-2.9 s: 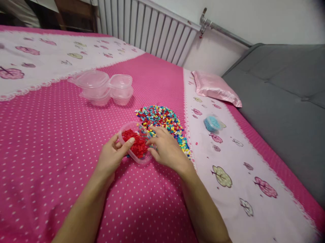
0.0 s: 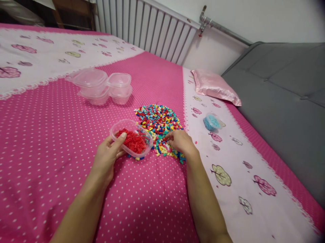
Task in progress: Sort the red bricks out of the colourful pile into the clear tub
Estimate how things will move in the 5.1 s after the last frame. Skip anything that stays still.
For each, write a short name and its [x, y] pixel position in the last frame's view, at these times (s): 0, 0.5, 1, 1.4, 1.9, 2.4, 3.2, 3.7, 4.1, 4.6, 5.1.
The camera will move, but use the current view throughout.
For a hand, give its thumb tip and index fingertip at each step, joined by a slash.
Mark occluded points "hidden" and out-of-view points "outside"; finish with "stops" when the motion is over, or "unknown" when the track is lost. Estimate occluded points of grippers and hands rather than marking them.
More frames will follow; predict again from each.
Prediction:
right hand: [170, 142]/[165, 139] [171, 137]/[172, 137] [176, 121]/[178, 119] [165, 140]/[164, 138] [164, 138]/[165, 139] [178, 119]/[180, 120] [164, 139]/[165, 139] [165, 147]/[164, 144] [163, 142]/[166, 141] [175, 119]/[178, 118] [165, 143]/[163, 139]

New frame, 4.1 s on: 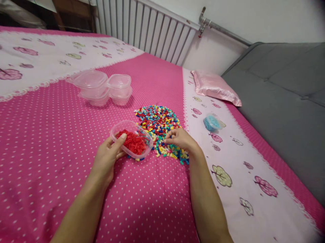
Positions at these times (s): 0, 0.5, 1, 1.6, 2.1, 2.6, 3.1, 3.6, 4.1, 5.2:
right hand: [163, 142]/[166, 142] [176, 120]/[178, 119] [165, 143]/[164, 140] [166, 146]/[163, 142] [164, 140]/[166, 142] [173, 122]/[171, 122] [164, 137]/[164, 136] [165, 152]/[164, 147] [169, 148]/[166, 148] [169, 132]/[169, 131]

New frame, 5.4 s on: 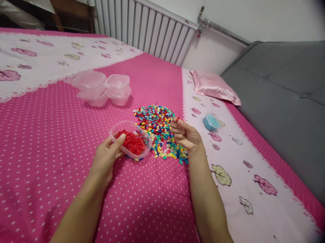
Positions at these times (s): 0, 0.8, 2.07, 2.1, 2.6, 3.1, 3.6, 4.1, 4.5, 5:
clear tub of red bricks: [131, 140] [131, 140] [131, 140] [131, 140] [130, 140] [134, 142] [135, 143] [133, 140] [141, 139] [167, 170]
handful of red bricks: [176, 120] hidden hidden hidden [173, 128] [162, 131] hidden hidden hidden hidden
left hand: [126, 135]/[127, 133] [126, 135]/[127, 133] [127, 134]/[127, 134] [127, 134]/[127, 134] [126, 134]/[127, 134] [128, 134]/[132, 134] [130, 135]/[134, 135] [129, 135]/[130, 135] [125, 135]/[131, 132] [131, 146]/[131, 143]
right hand: [179, 122]/[176, 121] [163, 133]/[164, 132] [167, 124]/[172, 127] [167, 123]/[172, 127] [172, 121]/[173, 119] [171, 116]/[163, 118] [171, 112]/[146, 119] [124, 154]/[140, 119] [137, 155]/[146, 122] [172, 191]/[166, 157]

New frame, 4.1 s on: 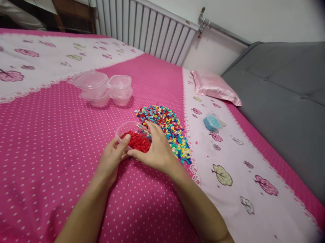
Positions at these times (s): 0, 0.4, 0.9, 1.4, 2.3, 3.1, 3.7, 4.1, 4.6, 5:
clear tub of red bricks: [135, 140] [143, 138] [168, 169] [171, 170] stops
left hand: [132, 135]/[132, 135] [128, 135]/[134, 132] [133, 146]/[133, 143] [145, 165]/[139, 146] [141, 161]/[139, 146] stops
right hand: [127, 153]/[142, 119] [140, 155]/[148, 122] [174, 190]/[168, 156] [207, 176]/[213, 166] [205, 176]/[210, 167] stops

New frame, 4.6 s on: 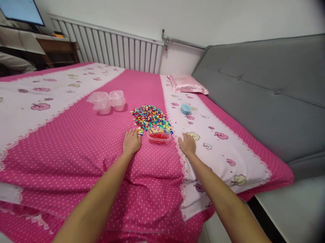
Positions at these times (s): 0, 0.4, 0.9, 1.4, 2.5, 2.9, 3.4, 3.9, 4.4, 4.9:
left hand: [140, 135]/[137, 130] [140, 135]/[137, 130] [145, 131]/[137, 122] [151, 126]/[145, 114] [152, 110]/[152, 108] [149, 110]/[148, 110] [146, 114]/[146, 115] [144, 110]/[148, 110] [146, 110]/[154, 114] [143, 109]/[148, 112]
right hand: [180, 137]/[183, 133] [180, 138]/[183, 134] [172, 132]/[179, 125] [158, 126]/[163, 114] [158, 115]/[154, 106] [163, 115]/[158, 112] [163, 121]/[161, 119] [160, 114]/[159, 114] [156, 111]/[153, 109] [159, 119]/[157, 119]

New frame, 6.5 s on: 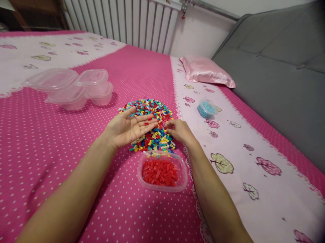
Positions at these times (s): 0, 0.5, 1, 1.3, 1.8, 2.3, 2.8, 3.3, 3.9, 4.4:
left hand: [137, 109]/[151, 116] [138, 110]/[153, 118] [140, 110]/[155, 119] [135, 109]/[149, 116] [136, 109]/[149, 116] [136, 110]/[149, 116] [136, 110]/[150, 116] [141, 112]/[156, 121] [141, 112]/[154, 121] [140, 112]/[153, 120]
right hand: [167, 131]/[164, 128] [166, 119]/[165, 118] [161, 118]/[157, 113] [167, 126]/[161, 122] [169, 132]/[168, 131] [176, 126]/[172, 125] [174, 129]/[171, 127] [161, 119]/[158, 117] [171, 126]/[167, 123] [170, 131]/[168, 129]

